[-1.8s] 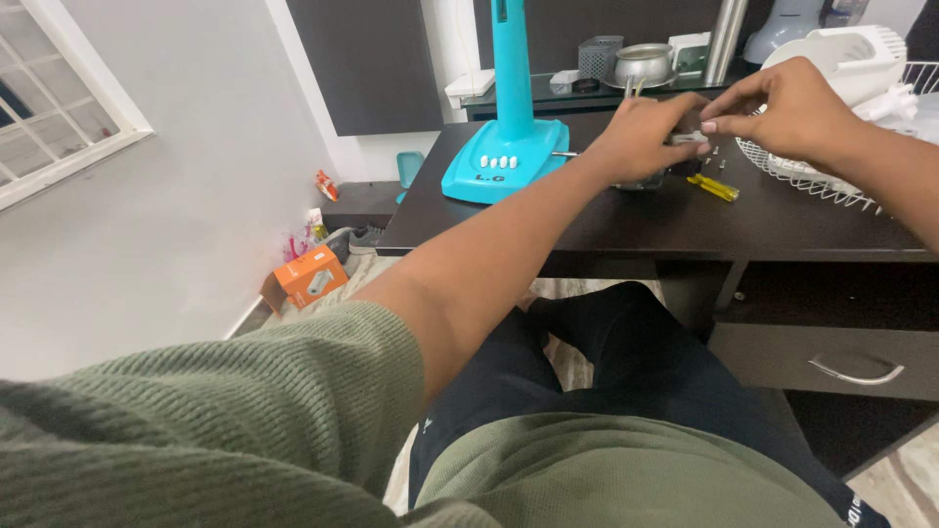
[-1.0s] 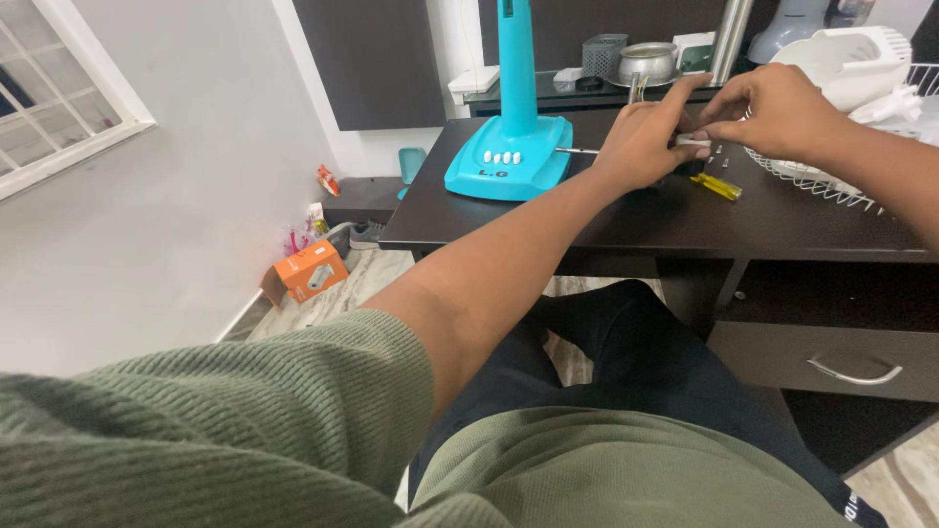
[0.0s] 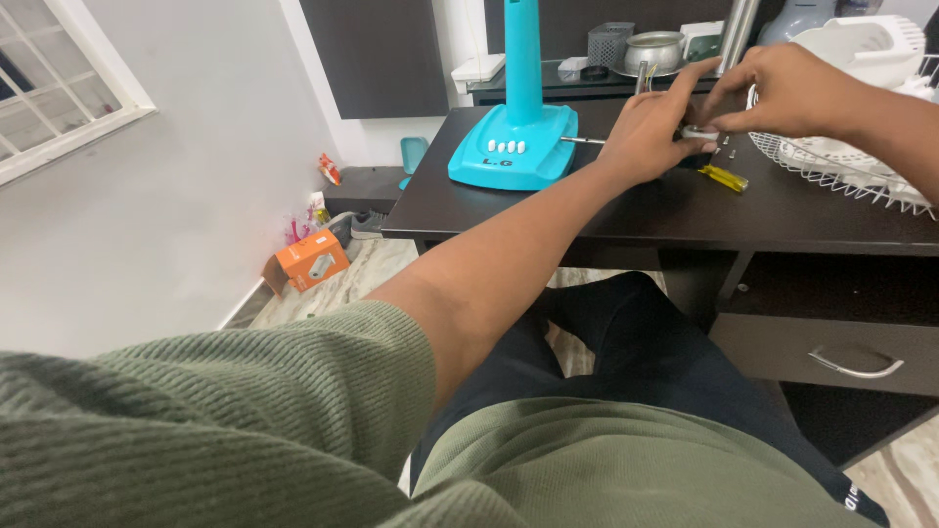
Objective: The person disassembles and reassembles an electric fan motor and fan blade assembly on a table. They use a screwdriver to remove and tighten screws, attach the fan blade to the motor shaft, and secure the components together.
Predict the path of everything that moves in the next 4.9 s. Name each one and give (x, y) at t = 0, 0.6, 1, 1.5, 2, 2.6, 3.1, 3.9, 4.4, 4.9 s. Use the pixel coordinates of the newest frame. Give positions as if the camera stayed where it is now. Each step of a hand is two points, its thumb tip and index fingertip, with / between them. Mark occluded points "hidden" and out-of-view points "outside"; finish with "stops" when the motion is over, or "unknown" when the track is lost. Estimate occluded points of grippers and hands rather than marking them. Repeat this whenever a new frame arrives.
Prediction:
left hand: (713, 148)/(711, 61) (714, 150)/(710, 47) (715, 146)/(721, 52) (689, 169)/(635, 54) (687, 172)/(634, 58) (694, 166)/(674, 66) (689, 179)/(696, 119) (679, 176)/(688, 119) stops
right hand: (721, 133)/(716, 115) (721, 122)/(720, 114) (718, 124)/(721, 111) (713, 127)/(706, 119) (708, 123)/(690, 113) (711, 117)/(703, 103) (732, 103)/(733, 88) (736, 115)/(729, 107) (728, 119)/(727, 118) (715, 134)/(725, 130)

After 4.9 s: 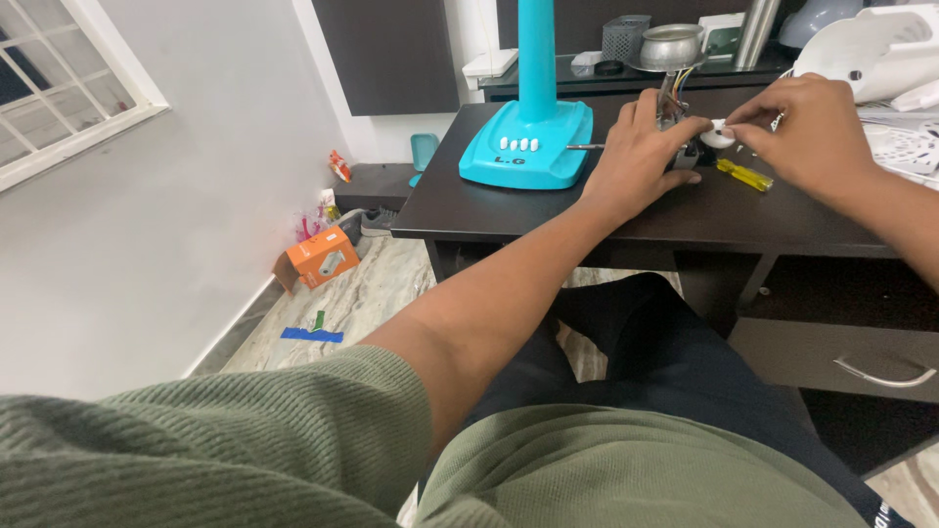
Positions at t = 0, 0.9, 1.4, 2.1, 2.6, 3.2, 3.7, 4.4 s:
yellow screwdriver: (742, 173) (742, 173) (742, 173) (742, 173) (742, 173) (742, 173) (759, 126) (770, 55)
right hand: (731, 133)/(742, 129) (730, 134)/(740, 130) (730, 132)/(730, 117) (735, 126)/(731, 114) (726, 133)/(734, 115) (751, 134)/(761, 118) (764, 130)/(779, 118) (791, 16)/(803, 17)

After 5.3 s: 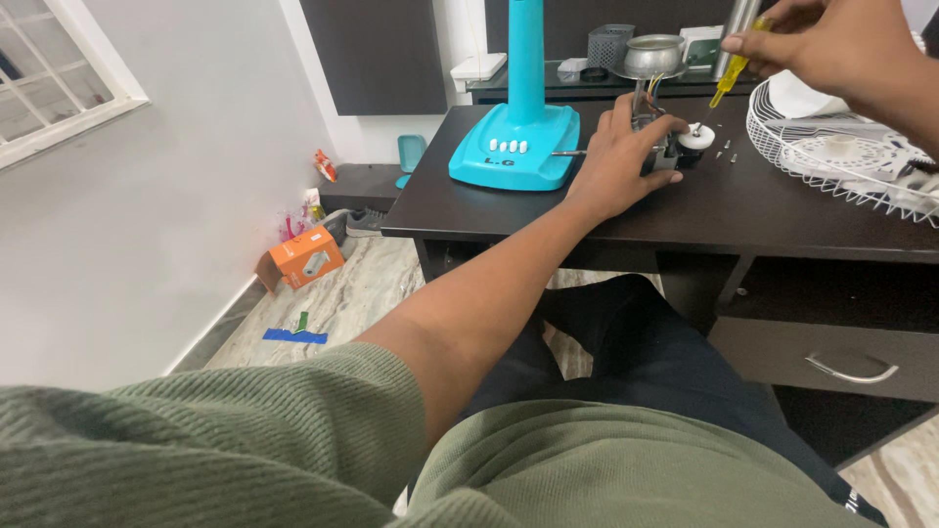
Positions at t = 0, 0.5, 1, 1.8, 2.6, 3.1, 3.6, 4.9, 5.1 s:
yellow screwdriver: (731, 73) (746, 63) (752, 110) (740, 110) (753, 115) (749, 107) (745, 99) (766, 67) (760, 42)
small metal screw: (698, 132) (716, 122) (704, 126) stops
right hand: (736, 46)/(764, 49) (750, 29)/(774, 39) (708, 134)/(711, 123) (704, 133)/(715, 133) (711, 120)/(715, 132) (707, 129)/(712, 128) (708, 138)/(716, 125) (732, 89)/(719, 71) (769, 1)/outside

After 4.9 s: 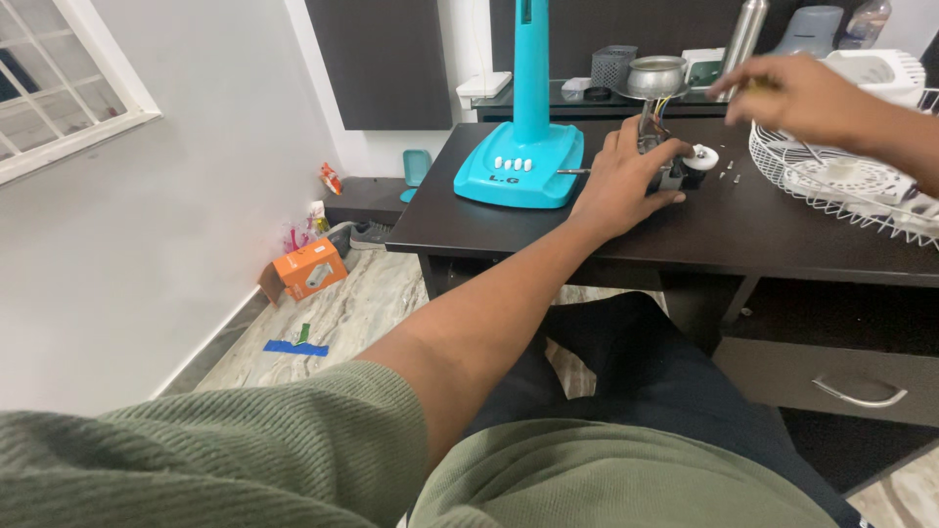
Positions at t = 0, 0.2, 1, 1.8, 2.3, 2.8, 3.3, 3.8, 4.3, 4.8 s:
yellow screwdriver: (769, 97) (763, 74) (734, 97) (733, 96) (727, 101) (741, 101) (738, 103) (733, 121) (742, 118) (745, 106)
right hand: (735, 116)/(722, 99) (771, 34)/(753, 31) (746, 59)/(754, 52) (741, 65)/(751, 51) (727, 98)/(749, 81) (726, 126)/(747, 87) (731, 123)/(740, 105) (730, 120)/(766, 105) (719, 150)/(730, 108) (733, 130)/(744, 112)

